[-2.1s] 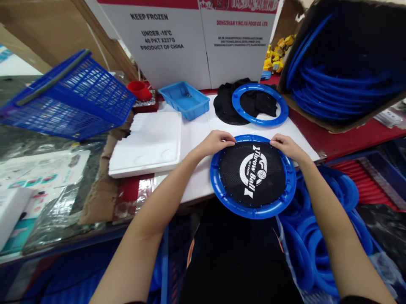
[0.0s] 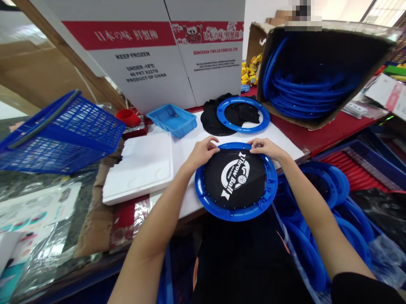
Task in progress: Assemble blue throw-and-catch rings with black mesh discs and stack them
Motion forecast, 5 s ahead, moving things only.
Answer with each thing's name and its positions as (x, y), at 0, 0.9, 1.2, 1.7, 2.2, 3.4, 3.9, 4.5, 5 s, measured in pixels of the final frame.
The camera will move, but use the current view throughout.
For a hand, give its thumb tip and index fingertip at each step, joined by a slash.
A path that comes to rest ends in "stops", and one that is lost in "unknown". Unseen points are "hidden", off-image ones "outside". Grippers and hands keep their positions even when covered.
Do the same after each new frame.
blue ring with black Throw Ball mesh: (236, 181) (235, 182) (236, 183) (237, 185) (237, 185) (238, 187) (237, 189) (236, 193) (235, 194)
left hand: (220, 150)/(219, 145) (217, 150)/(220, 150) (217, 151)/(218, 151) (219, 152)/(221, 152) (229, 157)/(231, 155) (225, 150)/(228, 150) stops
right hand: (250, 151)/(253, 151) (250, 149)/(252, 153) (250, 150)/(251, 153) (243, 157)/(238, 155) (243, 156)/(243, 154) (245, 151)/(246, 154) (237, 152)/(238, 155) (234, 152)/(235, 154) (235, 152)/(234, 154)

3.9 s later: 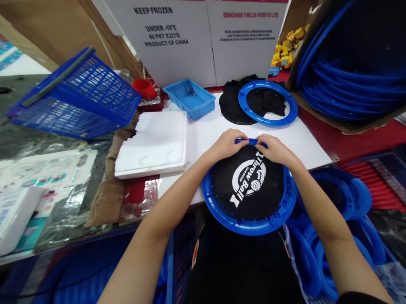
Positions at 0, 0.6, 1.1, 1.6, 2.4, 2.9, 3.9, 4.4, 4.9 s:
blue ring with black Throw Ball mesh: (249, 186) (247, 190) (246, 191) (245, 189) (245, 187) (245, 188) (240, 170) (240, 174) (255, 201)
left hand: (247, 142)/(249, 143) (244, 143)/(246, 146) (244, 142)/(247, 144) (242, 144)/(247, 147) (241, 143)/(249, 142) (241, 142)/(246, 143) (235, 141)/(243, 141) (251, 166)/(255, 146) (256, 169)/(255, 162)
right hand: (256, 146)/(257, 150) (253, 145)/(253, 147) (253, 146)/(252, 147) (253, 146)/(251, 147) (251, 145)/(250, 145) (251, 145)/(250, 145) (279, 148)/(276, 150) (271, 177)/(267, 171) (265, 169)/(265, 167)

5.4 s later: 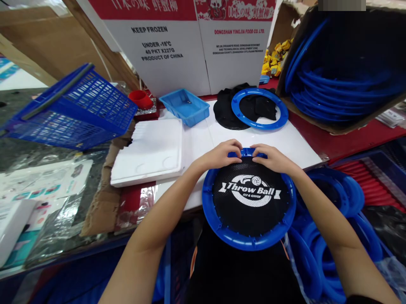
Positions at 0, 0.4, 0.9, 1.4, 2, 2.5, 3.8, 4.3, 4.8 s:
blue ring with black Throw Ball mesh: (249, 198) (247, 194) (250, 192) (251, 193) (248, 195) (247, 196) (248, 196) (247, 197) (235, 168)
left hand: (242, 161)/(241, 161) (240, 152)/(239, 154) (240, 151)/(240, 152) (240, 152)/(240, 151) (246, 157)/(247, 155) (244, 154)/(247, 155) (244, 150)/(245, 152) (250, 162)/(252, 156) (244, 155)/(246, 141)
right hand: (254, 159)/(254, 160) (258, 152)/(259, 155) (256, 152)/(258, 152) (255, 150)/(257, 150) (254, 153)/(255, 155) (252, 156)/(252, 157) (251, 152)/(254, 152) (256, 138)/(255, 135) (266, 126)/(264, 119)

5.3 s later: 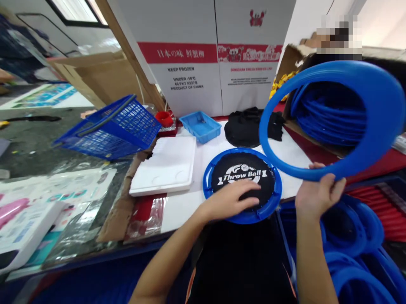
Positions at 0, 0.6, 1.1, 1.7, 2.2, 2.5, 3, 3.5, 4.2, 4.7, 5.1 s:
blue ring with black Throw Ball mesh: (242, 184) (246, 189) (240, 188) (230, 183) (219, 212) (209, 215) (220, 210) (226, 206) (224, 213) (229, 213) (230, 213)
blue plastic cover ring: (331, 120) (247, 189) (239, 190) (230, 178) (229, 181) (222, 198) (230, 194) (226, 205) (224, 209) (227, 212) (229, 212)
left hand: (256, 208)/(261, 197) (231, 224)/(237, 222) (240, 228)/(234, 205) (249, 196)/(228, 174) (209, 232)/(196, 197) (224, 234)/(193, 205) (234, 228)/(209, 197) (264, 247)/(225, 205) (261, 246)/(228, 202) (267, 253)/(234, 205) (265, 253)/(231, 201)
right hand: (330, 172)/(328, 169) (278, 208)/(275, 206) (274, 221)/(267, 206) (261, 196)/(246, 177) (282, 213)/(271, 195) (275, 225)/(266, 210) (283, 221)/(275, 208) (283, 238)/(273, 228) (276, 235)/(266, 220) (281, 239)/(270, 225) (284, 242)/(271, 230)

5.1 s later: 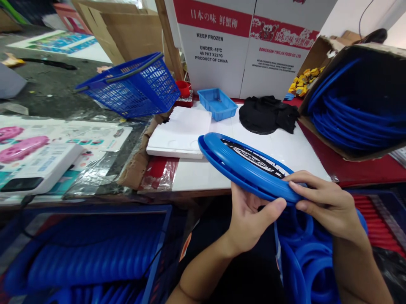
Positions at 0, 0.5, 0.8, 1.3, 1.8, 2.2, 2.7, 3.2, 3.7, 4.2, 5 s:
blue ring with black Throw Ball mesh: (251, 171) (253, 170) (253, 170) (251, 170) (253, 170) (260, 168) (267, 164) (275, 165) (264, 166) (250, 179) (248, 176)
blue plastic cover ring: (253, 166) (256, 166) (255, 167) (252, 166) (253, 168) (260, 165) (267, 162) (275, 164) (264, 166) (250, 179) (248, 176)
left hand: (284, 201)/(252, 161) (283, 200)/(252, 159) (281, 201)/(252, 160) (281, 198)/(250, 158) (280, 198)/(250, 157) (277, 189)/(254, 157) (277, 188)/(261, 161) (266, 169)/(264, 167) (260, 186)/(250, 184) (244, 204)/(236, 194) (243, 209)/(235, 200)
right hand: (295, 203)/(291, 185) (295, 206)/(289, 189) (294, 206)/(287, 188) (295, 201)/(287, 186) (298, 198)/(286, 186) (300, 191)/(283, 182) (300, 188)/(281, 179) (287, 199)/(275, 188) (276, 201)/(288, 182) (285, 198)/(277, 194) (282, 201)/(280, 193)

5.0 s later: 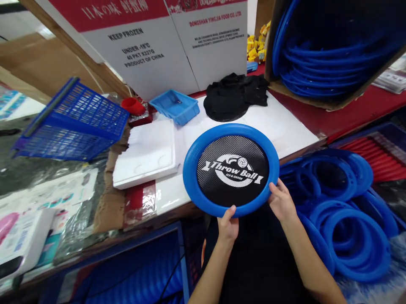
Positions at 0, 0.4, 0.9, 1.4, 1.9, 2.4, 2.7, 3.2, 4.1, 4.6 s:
blue ring with black Throw Ball mesh: (231, 170) (228, 169) (231, 170) (233, 169) (241, 174) (251, 192) (247, 211) (238, 214) (255, 211) (256, 211)
blue plastic cover ring: (231, 170) (228, 169) (231, 170) (233, 169) (241, 174) (250, 186) (246, 207) (237, 210) (254, 204) (255, 204)
left hand: (236, 204)/(227, 197) (235, 205)/(228, 201) (234, 206)/(228, 205) (230, 205)/(224, 206) (231, 208)/(223, 196) (227, 213)/(221, 195) (230, 226)/(231, 205) (237, 226)/(234, 202) (248, 220)/(250, 203) (250, 217)/(248, 204)
right hand: (270, 182)/(268, 173) (270, 185)/(268, 174) (276, 174)/(272, 170) (274, 176)/(271, 170) (279, 175)/(278, 170) (285, 187)/(289, 159) (252, 222)/(240, 204) (248, 224)/(237, 204) (271, 214)/(271, 204) (266, 214)/(261, 203)

